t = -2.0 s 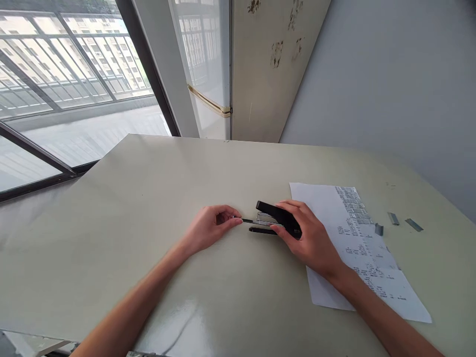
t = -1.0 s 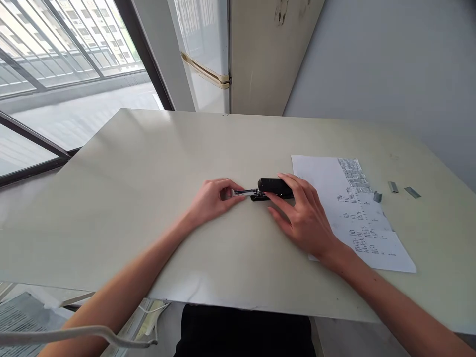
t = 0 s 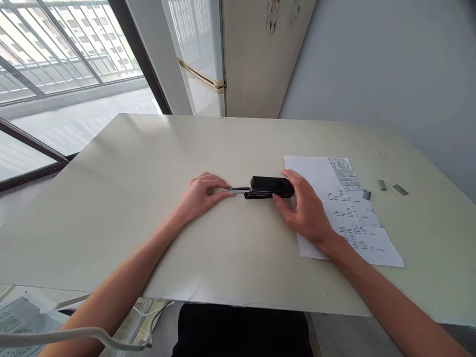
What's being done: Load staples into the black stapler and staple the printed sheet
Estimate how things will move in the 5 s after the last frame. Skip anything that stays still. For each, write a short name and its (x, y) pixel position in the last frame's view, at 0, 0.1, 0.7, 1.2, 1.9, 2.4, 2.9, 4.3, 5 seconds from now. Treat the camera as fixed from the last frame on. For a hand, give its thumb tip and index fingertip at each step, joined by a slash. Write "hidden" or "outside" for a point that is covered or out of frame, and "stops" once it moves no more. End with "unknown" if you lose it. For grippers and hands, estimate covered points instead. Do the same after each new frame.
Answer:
black stapler: (269, 187) (269, 187) (260, 187) (225, 140) stops
printed paper sheet: (335, 207) (335, 207) (335, 207) (335, 207) (322, 208) (247, 213) (215, 217) stops
left hand: (237, 194)/(234, 192) (239, 193)/(235, 194) (236, 188)/(231, 179) (217, 171)/(216, 176) (223, 180)/(223, 185) (233, 192)/(232, 179) (207, 196)/(210, 180) (204, 196)/(206, 187) (179, 163)/(176, 181)
right hand: (277, 197)/(277, 174) (275, 197)/(277, 172) (266, 189)/(265, 179) (231, 142)/(231, 136) (338, 240)/(334, 214) (269, 258)/(258, 228) (362, 215)/(392, 193) (271, 149)/(266, 148) (293, 168)/(287, 177)

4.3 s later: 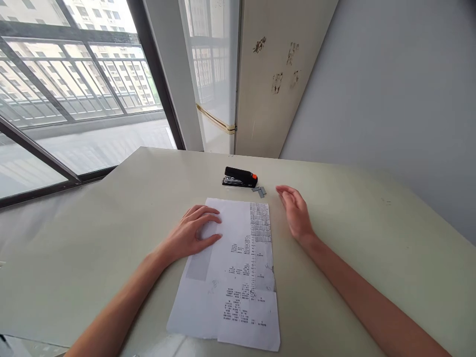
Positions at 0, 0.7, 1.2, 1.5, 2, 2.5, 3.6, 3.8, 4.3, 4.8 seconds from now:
black stapler: (240, 178) (240, 178) (240, 178) (240, 178) (239, 176) (282, 208) (303, 236) stops
left hand: (220, 235)/(222, 226) (199, 201)/(193, 217) (202, 201)/(195, 217) (201, 198)/(196, 213) (242, 172)/(237, 169) (285, 207)/(280, 199) (286, 244)/(284, 225) (286, 242)/(283, 227) (282, 237)/(277, 234) (261, 188)/(261, 185)
right hand: (285, 193)/(279, 189) (308, 214)/(302, 220) (309, 213)/(302, 219) (310, 213)/(301, 219) (314, 212)/(302, 218) (327, 206)/(317, 209) (328, 208)/(317, 211) (327, 208)/(316, 212) (304, 240)/(303, 234) (305, 238)/(305, 232)

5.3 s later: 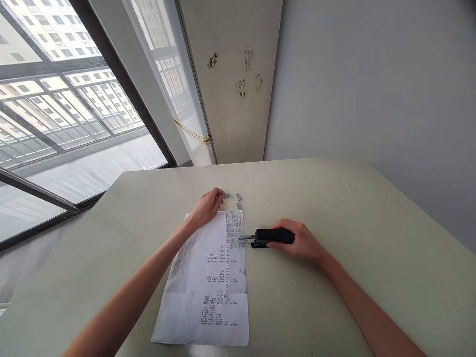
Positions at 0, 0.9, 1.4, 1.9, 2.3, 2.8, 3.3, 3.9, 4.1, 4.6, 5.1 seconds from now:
black stapler: (273, 237) (273, 238) (274, 237) (275, 245) (276, 244) (273, 246) (271, 250) (270, 252) (264, 254) (260, 252) (259, 252)
printed paper sheet: (207, 274) (207, 274) (207, 274) (207, 274) (207, 274) (207, 277) (213, 285) (214, 292) (218, 291) (219, 285) (219, 285)
strip of staples: (226, 196) (244, 241) (246, 240) (240, 246) hidden hidden hidden hidden hidden hidden hidden
left hand: (224, 196)/(225, 199) (243, 240)/(246, 239) (248, 242)/(247, 239) (253, 259)/(251, 254) (267, 254)/(259, 245) (240, 229)/(235, 220) (221, 217)/(215, 219) (229, 261)/(233, 253) (240, 296)/(248, 273) (249, 293)/(258, 269) (252, 292)/(259, 269)
right hand: (268, 244)/(271, 238) (269, 244)/(271, 237) (269, 244)/(272, 238) (283, 222)/(272, 232) (280, 223)/(273, 233) (270, 252)/(271, 242) (266, 258)/(269, 247) (268, 233)/(266, 230) (255, 229)/(253, 227) (249, 230)/(249, 227) (249, 230)/(250, 228)

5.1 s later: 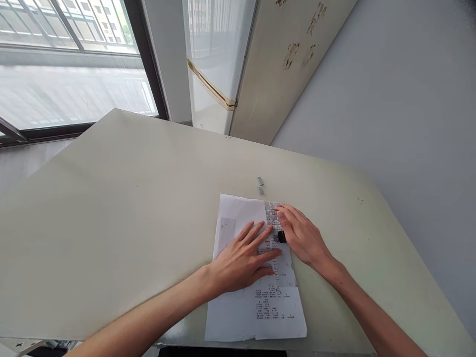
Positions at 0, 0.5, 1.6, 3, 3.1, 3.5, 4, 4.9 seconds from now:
black stapler: (283, 237) (285, 237) (281, 238) (302, 236) (303, 235) (305, 235) (306, 238) (301, 246)
printed paper sheet: (252, 264) (252, 264) (252, 264) (213, 244) stops
left hand: (274, 272)/(280, 252) (273, 271)/(280, 252) (274, 273)/(281, 254) (233, 245)/(240, 235) (238, 250)/(236, 249) (266, 239)/(255, 249) (273, 206)/(270, 208) (258, 214)/(262, 203)
right hand: (281, 214)/(272, 211) (283, 215)/(273, 209) (281, 217)/(273, 209) (328, 237)/(314, 229) (334, 235)/(317, 228) (334, 232)/(320, 227) (311, 243)/(307, 236) (312, 246)/(300, 236)

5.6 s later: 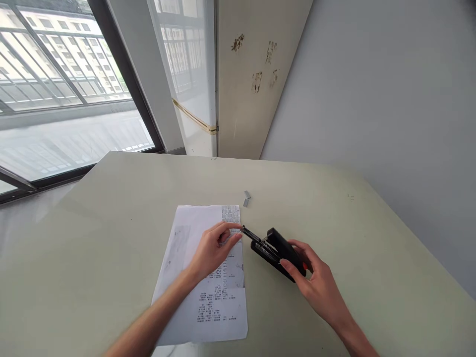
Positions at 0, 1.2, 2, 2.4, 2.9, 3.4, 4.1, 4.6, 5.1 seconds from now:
left hand: (241, 233)/(242, 230) (251, 250)/(253, 243) (252, 251)/(253, 241) (251, 249)/(252, 243) (251, 248)/(252, 243) (252, 249)/(252, 244) (255, 247)/(249, 243) (274, 258)/(270, 255) (243, 244)/(258, 261)
right hand: (283, 258)/(284, 247) (283, 270)/(271, 253) (284, 269)/(272, 255) (285, 269)/(272, 255) (287, 270)/(273, 255) (287, 270)/(272, 255) (293, 264)/(291, 240) (289, 262)/(290, 236) (290, 283)/(288, 263)

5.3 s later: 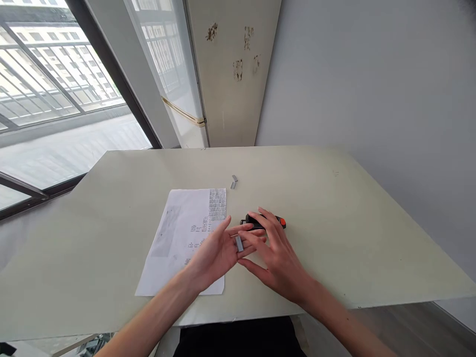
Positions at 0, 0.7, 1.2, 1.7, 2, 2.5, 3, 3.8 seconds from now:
black stapler: (262, 221) (262, 221) (262, 221) (261, 222) (266, 218) (267, 216) (271, 209) (269, 215)
strip of staples: (239, 243) (329, 197) (325, 192) stops
left hand: (231, 214)/(258, 229) (192, 211)/(194, 205) (185, 218)/(183, 198) (178, 212)/(174, 197) (177, 212)/(172, 198) (174, 211)/(164, 196) (175, 211)/(166, 196) (167, 208)/(166, 201)
right hand: (245, 255)/(241, 235) (324, 197)/(329, 198) (310, 207)/(311, 200) (270, 226)/(268, 219) (277, 220)/(273, 212) (279, 217)/(276, 210) (282, 213)/(281, 210) (277, 219)/(276, 210)

